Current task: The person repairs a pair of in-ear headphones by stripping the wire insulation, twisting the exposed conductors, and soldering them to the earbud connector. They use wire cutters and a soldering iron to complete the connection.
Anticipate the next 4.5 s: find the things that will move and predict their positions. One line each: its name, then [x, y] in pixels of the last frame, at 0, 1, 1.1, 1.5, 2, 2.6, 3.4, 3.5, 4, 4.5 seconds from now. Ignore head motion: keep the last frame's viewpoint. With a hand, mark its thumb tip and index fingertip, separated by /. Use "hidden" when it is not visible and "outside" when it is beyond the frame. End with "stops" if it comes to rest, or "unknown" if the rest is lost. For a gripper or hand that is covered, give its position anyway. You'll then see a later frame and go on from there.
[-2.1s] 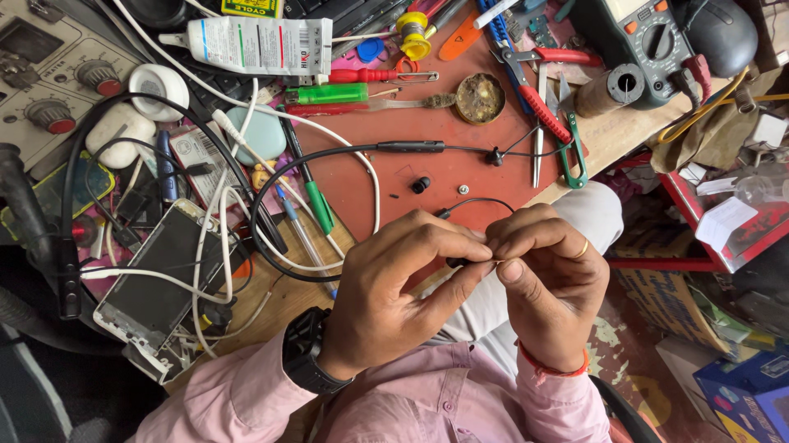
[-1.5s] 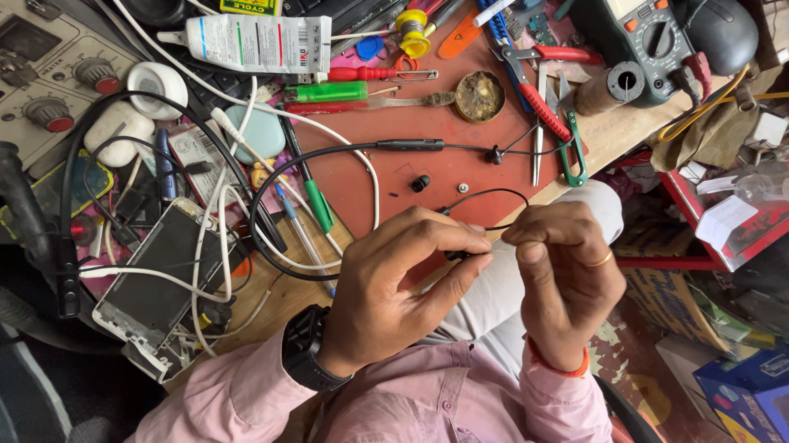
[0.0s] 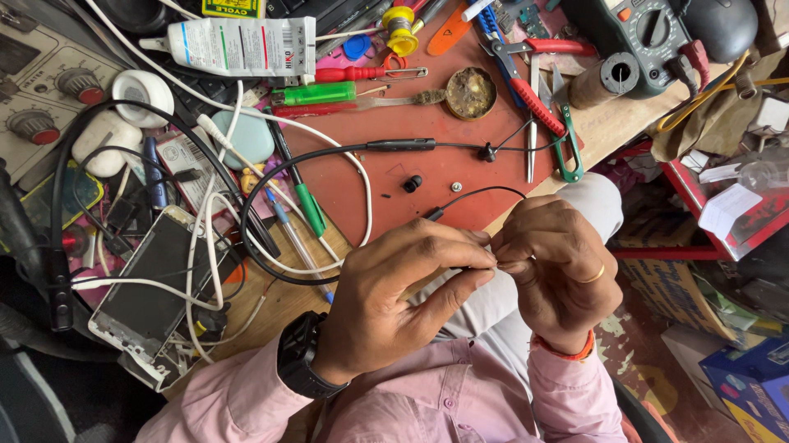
black earphones with thin wire: [491, 188] [534, 185] [531, 181] [521, 174] stops
orange-handled soldering iron: hidden hidden hidden [782, 63] [747, 52] [747, 51] [745, 57] stops
left hand: [487, 273]/[483, 255] [477, 248]/[479, 231] [477, 244]/[479, 228] [475, 235]/[473, 223] stops

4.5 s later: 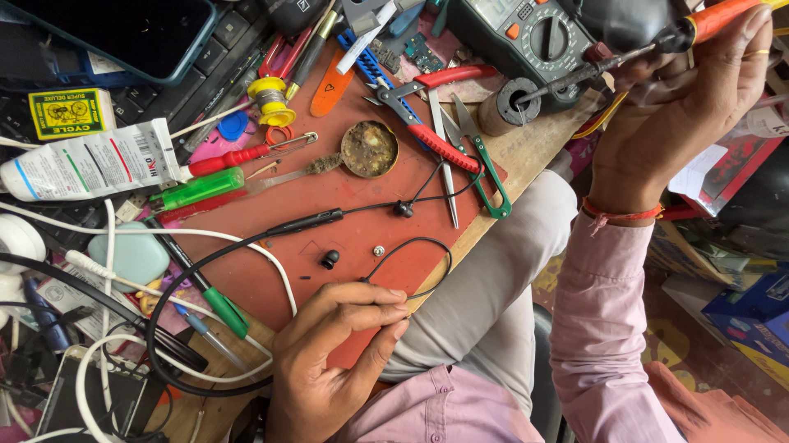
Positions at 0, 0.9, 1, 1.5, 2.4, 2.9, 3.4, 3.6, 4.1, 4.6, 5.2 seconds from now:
black earphones with thin wire: [435, 241] [390, 300] [388, 302] [383, 295] [375, 269] [374, 282] stops
orange-handled soldering iron: [672, 38] [517, 239] [506, 234] [510, 236] stops
left hand: [401, 321]/[394, 310] [366, 312]/[355, 302] [363, 312]/[352, 305] [360, 304]/[346, 298] [369, 314]/[355, 308] [366, 315]/[353, 315] [368, 312]/[351, 309] stops
right hand: [756, 31]/[727, 20] [566, 223]/[537, 245] [557, 217]/[530, 236] [551, 211]/[530, 234] stops

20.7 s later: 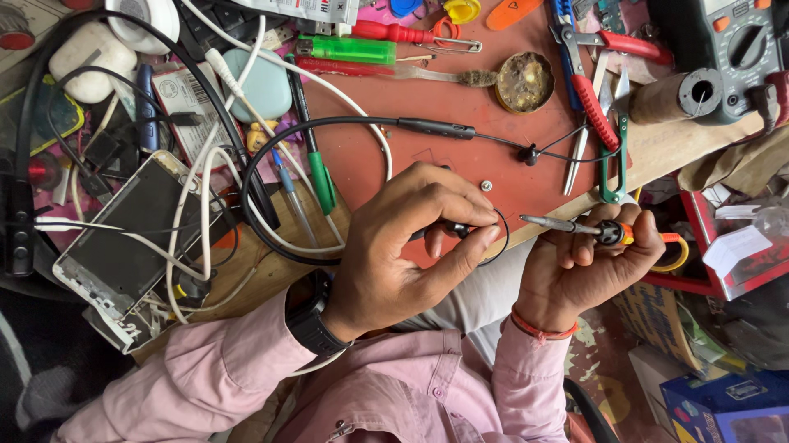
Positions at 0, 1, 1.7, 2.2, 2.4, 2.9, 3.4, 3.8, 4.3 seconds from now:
black earphones with thin wire: [505, 224] [503, 224] [506, 228] [500, 218] [504, 223] [510, 219] [512, 210] [519, 213] [510, 207]
orange-handled soldering iron: [608, 233] [607, 233] [610, 233] [670, 247] [711, 255] [694, 266] [672, 271] [689, 253] [710, 233]
left hand: [490, 235]/[482, 223] [493, 234]/[483, 221] [489, 237]/[482, 226] [469, 205]/[464, 198] [471, 205]/[467, 195] [476, 197]/[482, 186] [473, 193]/[477, 181] [481, 197]/[485, 189] [471, 193]/[476, 182]
right hand: [653, 222]/[619, 239] [653, 222]/[620, 237] [655, 219]/[623, 237] [709, 269]/[678, 260] [719, 294]/[702, 266] [701, 308]/[688, 278] [702, 284]/[672, 266] [711, 268]/[694, 260] [746, 262]/[728, 227]

